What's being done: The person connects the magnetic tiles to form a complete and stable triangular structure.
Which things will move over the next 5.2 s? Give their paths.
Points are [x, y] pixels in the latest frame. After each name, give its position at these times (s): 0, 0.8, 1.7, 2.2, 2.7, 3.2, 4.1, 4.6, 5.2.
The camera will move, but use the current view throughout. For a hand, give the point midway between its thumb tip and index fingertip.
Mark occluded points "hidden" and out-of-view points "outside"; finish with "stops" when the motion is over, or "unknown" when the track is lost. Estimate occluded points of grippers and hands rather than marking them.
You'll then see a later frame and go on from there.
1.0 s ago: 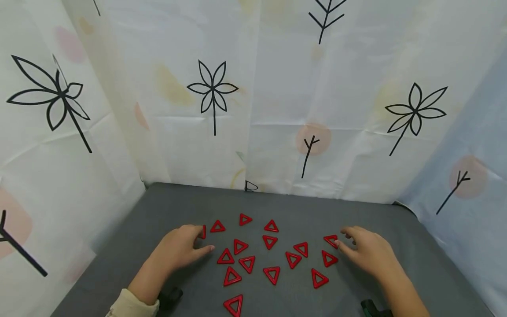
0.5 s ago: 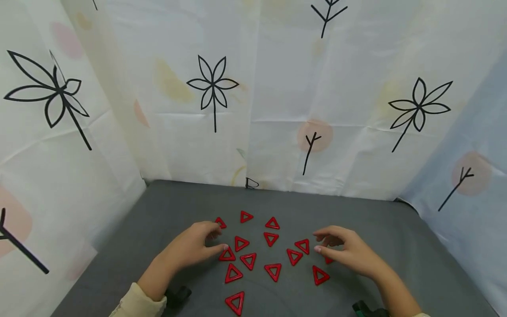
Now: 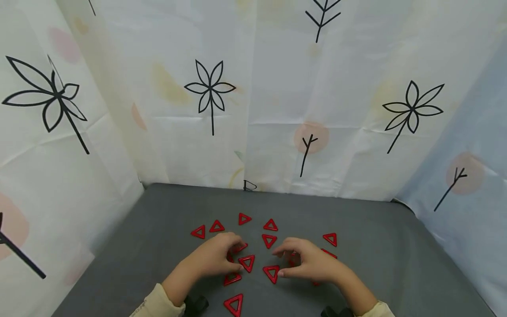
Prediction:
red and yellow triangular magnetic tile: [247, 262] [247, 262] [248, 262] [249, 263] [250, 264] [252, 267] [256, 270] stops
left hand: [244, 260] [245, 265] [244, 271] [245, 274] [246, 274] [248, 277] stops
right hand: [275, 266] [267, 275] [271, 277] [270, 280] [268, 276] [268, 273] [266, 272] [268, 274] [263, 270]

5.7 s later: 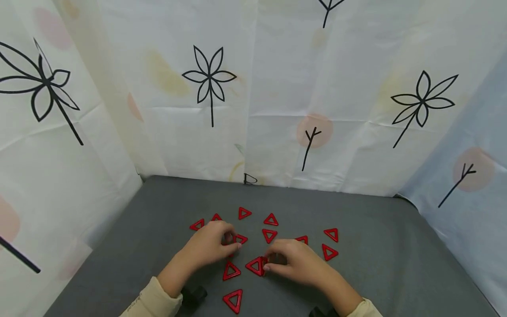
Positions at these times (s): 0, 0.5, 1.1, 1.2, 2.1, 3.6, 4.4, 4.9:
red and yellow triangular magnetic tile: [240, 240] [240, 241] [239, 239] [239, 239] [242, 245] [254, 259] stops
left hand: [238, 245] [234, 240] [234, 245] [234, 244] [238, 251] [249, 265] [251, 267] [254, 268]

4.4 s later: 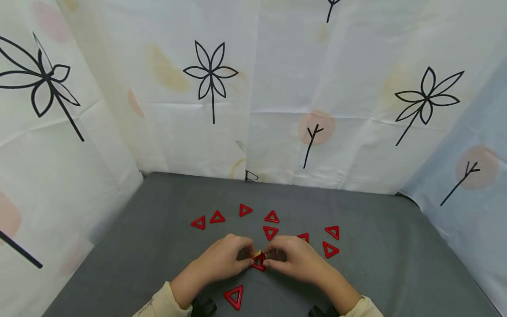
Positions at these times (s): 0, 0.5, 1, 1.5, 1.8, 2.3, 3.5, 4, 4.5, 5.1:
right hand: [263, 262] [263, 263] [263, 265] [262, 266] [262, 265] [263, 265] [292, 250] [291, 253] stops

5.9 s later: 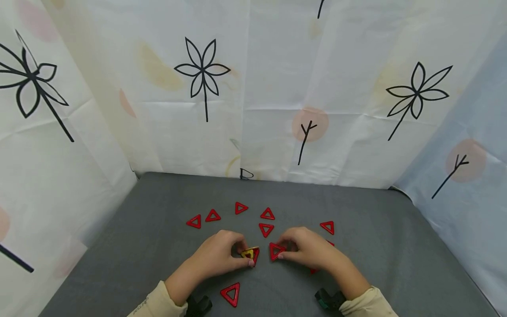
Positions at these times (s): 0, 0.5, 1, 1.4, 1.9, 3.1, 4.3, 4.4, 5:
red and yellow triangular magnetic tile: [276, 252] [269, 257] [266, 257] [262, 257] stops
left hand: [248, 262] [248, 262] [248, 263] [249, 263] [249, 264] [248, 263] [229, 259] [227, 262] [222, 261]
right hand: [276, 254] [268, 260] [265, 259] [261, 259] [260, 259] [262, 258] [294, 234] [296, 233] [299, 238]

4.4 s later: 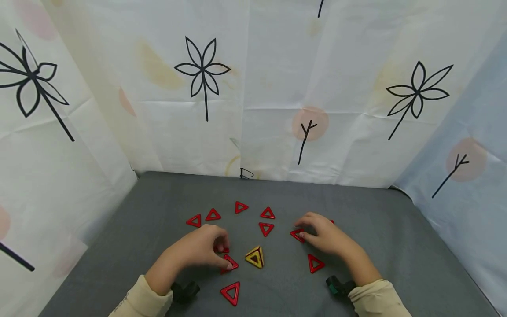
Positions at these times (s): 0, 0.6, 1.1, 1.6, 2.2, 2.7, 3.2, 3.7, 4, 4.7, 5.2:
red triangular magnetic tile: [223, 248] [223, 248] [221, 245] [226, 242] [229, 241] [230, 241] [232, 241] [234, 241] [236, 242] [241, 241] [244, 243]
red triangular magnetic tile: [298, 234] [299, 236] [298, 236] [296, 236] [294, 233] [290, 234] [277, 231] [257, 229] [250, 231] stops
left hand: [228, 261] [222, 260] [216, 251] [221, 249] [224, 249] [225, 248] [227, 247] [229, 247] [231, 248] [235, 250] [238, 252]
right hand: [296, 233] [299, 237] [298, 241] [297, 241] [295, 235] [291, 236] [277, 232] [256, 230] [249, 232] stops

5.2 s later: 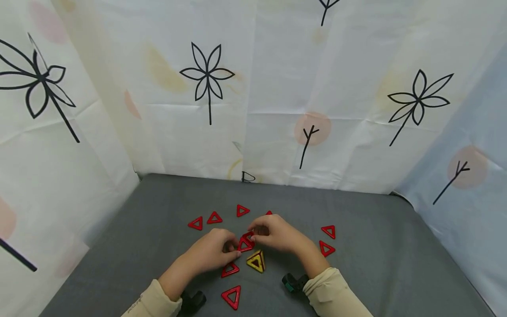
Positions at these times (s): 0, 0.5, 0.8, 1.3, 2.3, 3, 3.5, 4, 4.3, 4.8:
red triangular magnetic tile: [249, 237] [247, 236] [244, 237] [242, 241] [241, 241] [239, 239] [239, 240] [240, 240] [239, 239] [238, 236]
left hand: [239, 255] [238, 242] [240, 241] [240, 245] [236, 247] [234, 246] stops
right hand: [248, 238] [245, 238] [244, 239] [243, 242] [265, 232] [268, 235] [266, 237] [265, 238] [264, 239] [262, 235]

